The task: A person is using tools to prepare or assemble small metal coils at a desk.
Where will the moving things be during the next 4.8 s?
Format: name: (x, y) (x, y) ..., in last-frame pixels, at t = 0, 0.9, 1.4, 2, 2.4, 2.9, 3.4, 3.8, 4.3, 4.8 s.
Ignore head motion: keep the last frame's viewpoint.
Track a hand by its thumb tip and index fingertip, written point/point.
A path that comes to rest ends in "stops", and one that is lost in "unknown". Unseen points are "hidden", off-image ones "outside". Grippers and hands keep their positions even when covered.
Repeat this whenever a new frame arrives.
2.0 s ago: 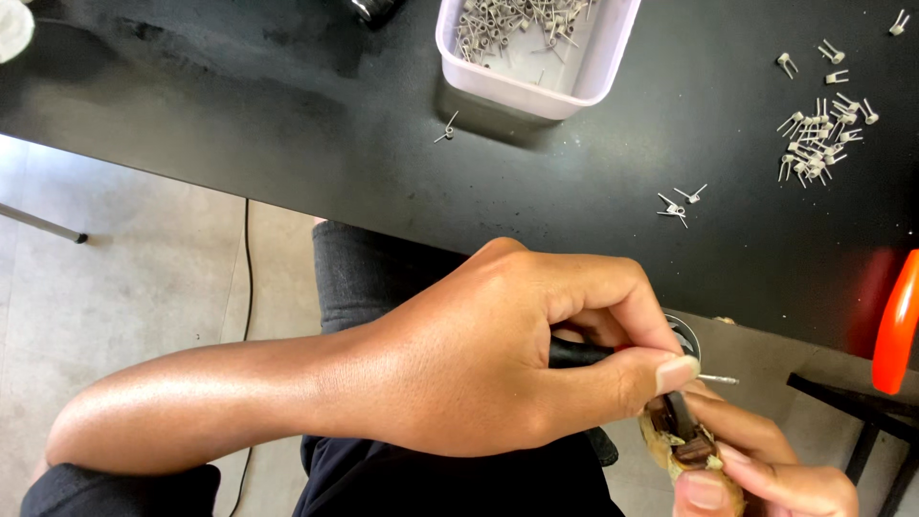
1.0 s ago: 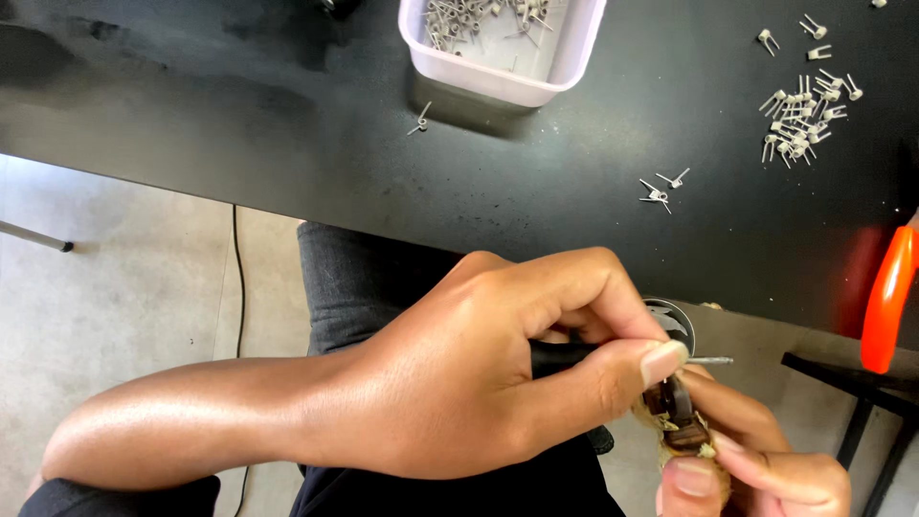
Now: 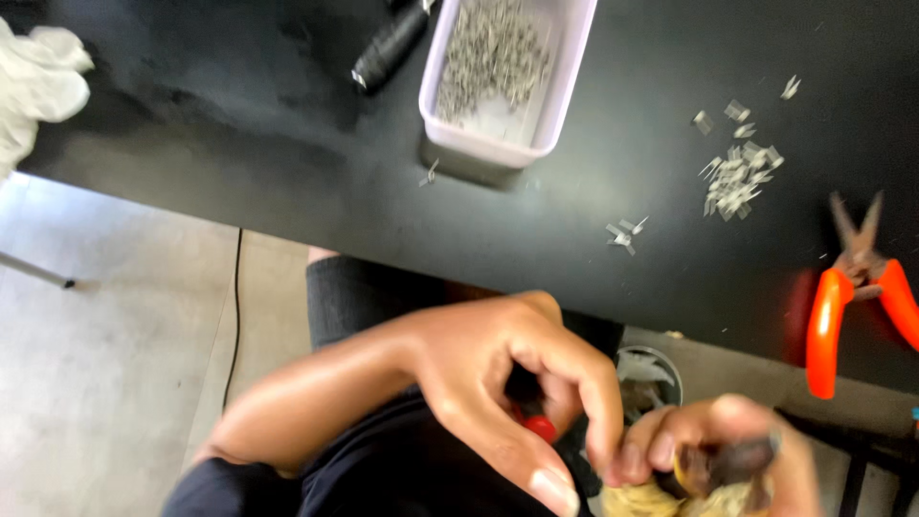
pliers with yellowish wrapped handles: (696, 481) (675, 500) (661, 511) (704, 515) (698, 510) (665, 433) (571, 405) stops
thin rod tool with red and black handle: (537, 424) (587, 422) (591, 405) (594, 404) (587, 407) (538, 422) (575, 403) (620, 333) (714, 293) (709, 288)
orange-handled snips: (860, 280) (860, 280) (860, 280) (860, 280) (860, 280) (860, 280) (860, 280) (899, 269) (776, 363) (750, 362)
small metal coil: hidden (631, 491) (631, 494) (631, 466) (626, 464) (620, 461) (653, 428) (692, 359) (770, 296) (769, 296)
left hand: (568, 496)/(603, 461) (622, 479)/(654, 476) (631, 463)/(655, 484) (628, 474)/(674, 462) (636, 460)/(657, 464) (626, 481)/(632, 442) (669, 427)/(668, 422) (712, 349)/(708, 351) (769, 270)/(812, 296) (766, 264)/(804, 291)
right hand: (707, 473)/(671, 466) (619, 481)/(648, 502) (643, 506)/(687, 507) (655, 492)/(700, 477) (614, 486)/(690, 471) (618, 422)/(650, 390) (817, 382)/(813, 364) (844, 293)/outside (755, 420)/(800, 346) (742, 418)/(778, 343)

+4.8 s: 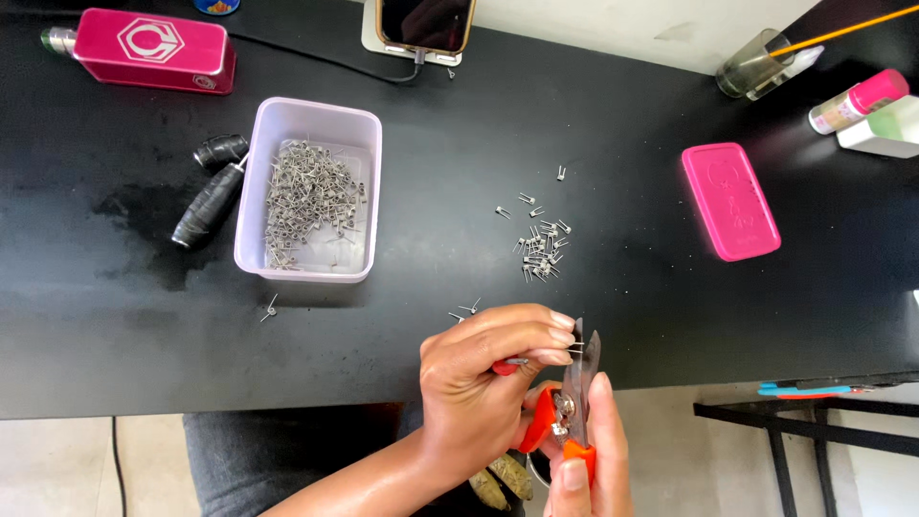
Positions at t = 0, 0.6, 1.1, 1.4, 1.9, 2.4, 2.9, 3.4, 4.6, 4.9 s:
thin rod tool with red and black handle: (505, 366) (513, 350) (479, 360) (465, 366) (413, 477) hidden hidden hidden outside outside
orange-handled snips: (570, 412) (580, 407) (657, 312) (649, 298) stops
small metal coil: (574, 348) (583, 337) (547, 328) (527, 322) (493, 313) stops
small metal coil: (459, 323) (459, 323) (459, 323) (459, 323) (459, 323) (459, 323) (459, 323) (459, 323) (508, 492) (506, 494)
left hand: (544, 334)/(562, 355) (553, 326)/(572, 343) (450, 362)/(477, 360) (459, 348)/(469, 342) (439, 467)/(444, 475) (408, 509)/(411, 505) (406, 471)/(406, 471) (398, 410)/(397, 414) outside/(433, 513) outside
right hand: (573, 467)/(596, 384) (586, 453)/(613, 369) (629, 320)/(679, 269) (627, 316)/(654, 270) (515, 388)/(497, 380) (513, 373)/(494, 362) (475, 320)/(478, 310) (465, 351)/(453, 345) (504, 506)/(489, 488) (504, 511)/(492, 493)

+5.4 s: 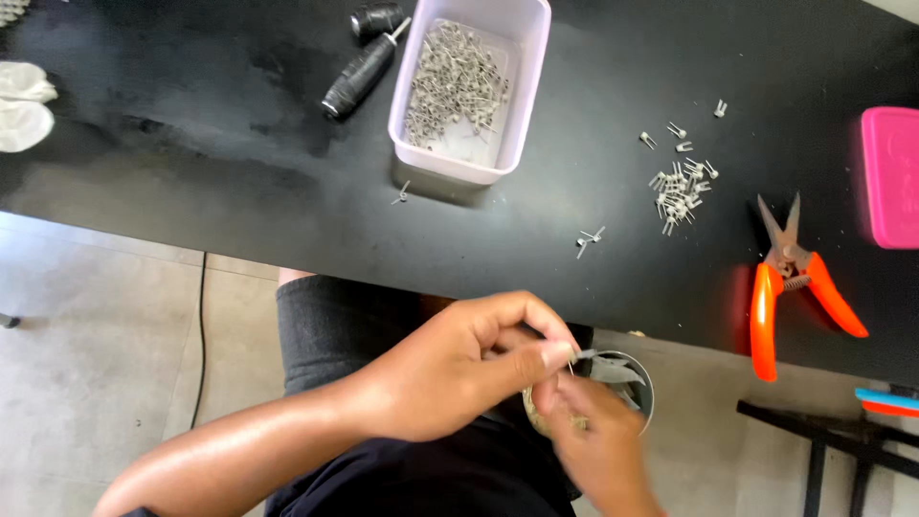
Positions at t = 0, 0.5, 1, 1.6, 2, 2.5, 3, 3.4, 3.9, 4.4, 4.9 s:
pliers with yellowish wrapped handles: (546, 412) (583, 425) (634, 419) (625, 426) (623, 421) (628, 432) (624, 423) (628, 428) (630, 437) stops
thin rod tool with red and black handle: (538, 359) (561, 363) (550, 341) (544, 342) (527, 325) (543, 355) (544, 348) (548, 347) (562, 332) (547, 331) (551, 332)
small metal coil: (572, 358) (597, 356) (597, 337) (588, 338) (576, 324) (595, 348) (592, 343) (594, 346) (596, 333) (599, 338) (582, 336)
left hand: (566, 348)/(566, 360) (590, 345)/(587, 350) (583, 332)/(588, 333) (576, 335)/(580, 286) (553, 333)/(565, 305) (570, 347)/(586, 350) (568, 338)/(583, 346) (570, 335)/(581, 351) (572, 324)/(585, 316) (584, 336)/(586, 317) (552, 323)/(570, 322)
right hand: (564, 397)/(563, 382) (583, 437)/(583, 399) (641, 421)/(661, 421) (619, 426)/(644, 432) (623, 425)/(643, 433) (630, 424)/(644, 429) (623, 432)/(639, 425) (622, 432)/(642, 429) (622, 440)/(648, 445) (624, 447)/(651, 449) (616, 444)/(642, 444)

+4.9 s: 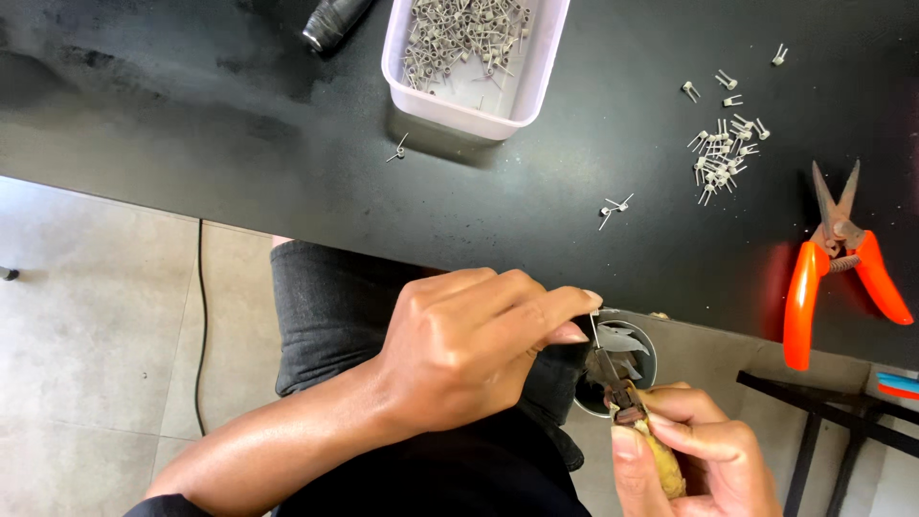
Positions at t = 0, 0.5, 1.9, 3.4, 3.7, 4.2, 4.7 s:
pliers with yellowish wrapped handles: (633, 418) (638, 414) (641, 405) (643, 407) (647, 406) (649, 413) (659, 432)
thin rod tool with red and black handle: (563, 313) (549, 352) (565, 349) (585, 332) (565, 328) stops
small metal coil: (595, 313) (608, 347) (605, 331) (614, 331) (621, 330) (622, 333) (635, 339)
left hand: (564, 302)/(587, 303) (584, 347)/(607, 323) (581, 320)/(610, 344) (598, 334)/(611, 334) (604, 326)/(609, 310) (598, 325)/(626, 339) (622, 334)/(619, 332)
right hand: (627, 433)/(656, 435) (638, 436)/(669, 428) (633, 417)/(663, 415) (636, 421)/(666, 423) (640, 420)/(674, 425) (642, 426)/(673, 427) (661, 442)/(689, 441)

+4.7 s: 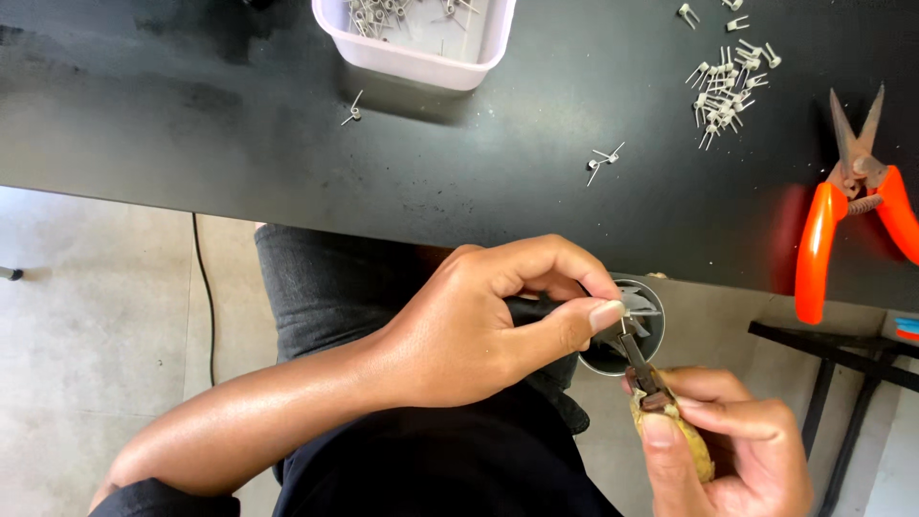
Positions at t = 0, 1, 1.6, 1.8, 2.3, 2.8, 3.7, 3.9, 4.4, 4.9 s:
pliers with yellowish wrapped handles: (658, 405) (687, 423) (591, 401) (595, 405) (638, 421) (676, 388) (655, 412) (651, 410) (647, 402) (655, 401)
thin rod tool with red and black handle: (553, 310) (567, 392) (636, 447) (630, 445) (586, 417) (553, 409) (533, 332) (534, 326) (545, 320) (548, 326)
small metal coil: (625, 313) hidden (645, 445) (634, 436) hidden hidden hidden hidden hidden hidden
left hand: (610, 309)/(608, 305) (618, 429)/(619, 396) (620, 447)/(609, 420) (610, 409)/(608, 411) (586, 408)/(597, 411) (588, 419)/(609, 363) (618, 343)/(598, 352) (615, 330)/(602, 347) (629, 314)/(614, 330) (641, 319)/(614, 332)
right hand: (659, 416)/(689, 414) (714, 439)/(723, 419) (597, 416)/(575, 361) (598, 420)/(580, 366) (668, 433)/(626, 393) (693, 412)/(677, 395) (672, 444)/(690, 427) (667, 441)/(688, 425) (659, 427)/(686, 419) (662, 426)/(692, 423)

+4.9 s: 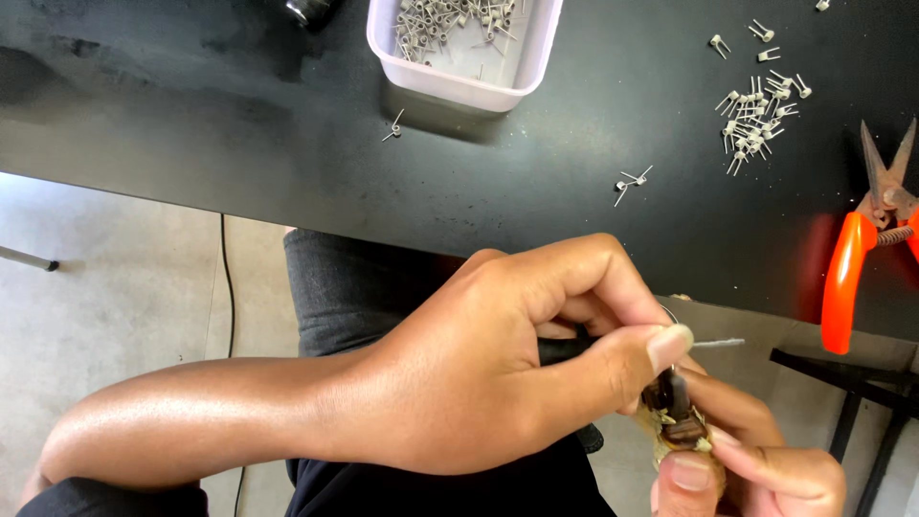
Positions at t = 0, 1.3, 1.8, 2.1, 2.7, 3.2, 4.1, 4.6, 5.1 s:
pliers with yellowish wrapped handles: (679, 428) hidden hidden hidden outside outside (640, 439) (607, 404) (607, 404)
thin rod tool with red and black handle: (582, 349) (583, 481) (593, 466) (589, 433) (599, 422) (588, 436) (526, 424) (591, 379) (686, 298)
orange-handled snips: (886, 220) (886, 220) (886, 220) (886, 220) (886, 220) (886, 220) (886, 220) outside (747, 341)
small metal coil: hidden hidden (642, 507) outside (661, 505) (653, 485) (639, 447) (720, 382) (821, 281)
left hand: (675, 348)/(646, 359) outside outside outside/(662, 497) (641, 506)/(687, 485) (630, 508)/(669, 504) (616, 430)/(618, 413) (686, 321)/(708, 376) (772, 243)/(808, 278)
right hand: (686, 454)/(717, 452) outside (622, 487)/(648, 492) outside (660, 508)/(737, 505) (628, 506)/(699, 494) (547, 368)/(558, 350) (881, 252)/outside (745, 421)/(800, 321)

